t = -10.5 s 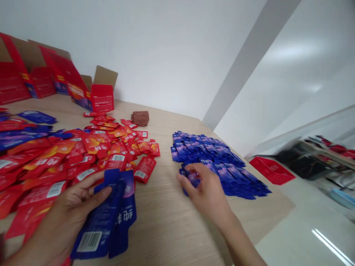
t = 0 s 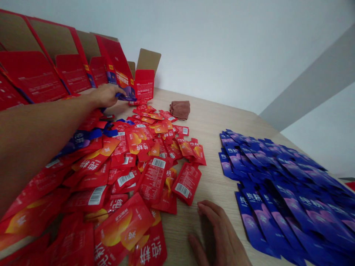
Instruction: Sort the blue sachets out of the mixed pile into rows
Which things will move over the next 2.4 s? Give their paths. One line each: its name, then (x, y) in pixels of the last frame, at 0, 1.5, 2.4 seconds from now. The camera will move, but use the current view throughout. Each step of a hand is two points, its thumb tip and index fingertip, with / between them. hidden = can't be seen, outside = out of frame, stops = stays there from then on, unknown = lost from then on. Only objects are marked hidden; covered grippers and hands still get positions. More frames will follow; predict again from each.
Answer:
blue sachet: (126, 95) (156, 148) outside
blue sachet: hidden (128, 169) outside
red sachet with barcode: hidden (161, 210) outside
left hand: (126, 101)/(125, 97) (150, 175)/(139, 158) outside/(172, 223)
right hand: (194, 233)/(197, 207) (157, 232)/(173, 203) (195, 250)/(202, 227)

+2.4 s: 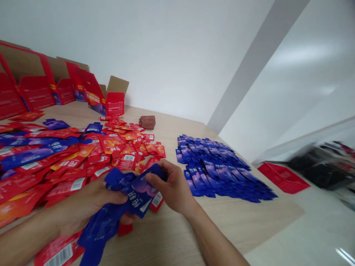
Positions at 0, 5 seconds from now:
blue sachet: (142, 192) (232, 166)
right hand: (144, 174)/(151, 173) (234, 167)/(240, 165)

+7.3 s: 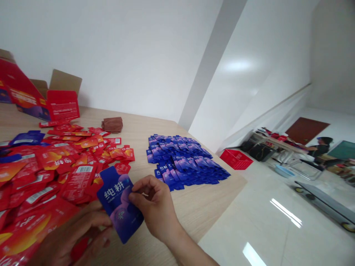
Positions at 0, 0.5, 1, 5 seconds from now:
blue sachet: (121, 203) (198, 158) (194, 161) hidden
small bunch of blue sachets: (27, 138) (27, 138) (27, 138) (21, 116)
right hand: (124, 199)/(134, 193) (197, 149)/(199, 152) (193, 154)/(196, 154) (133, 197)/(132, 182)

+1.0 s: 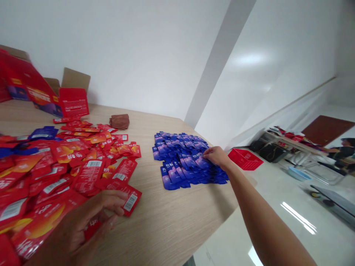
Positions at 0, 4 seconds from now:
small bunch of blue sachets: (44, 134) (39, 112)
left hand: (112, 218)/(124, 209) (35, 109)/(23, 115)
right hand: (200, 152)/(203, 152) (140, 192)/(139, 178)

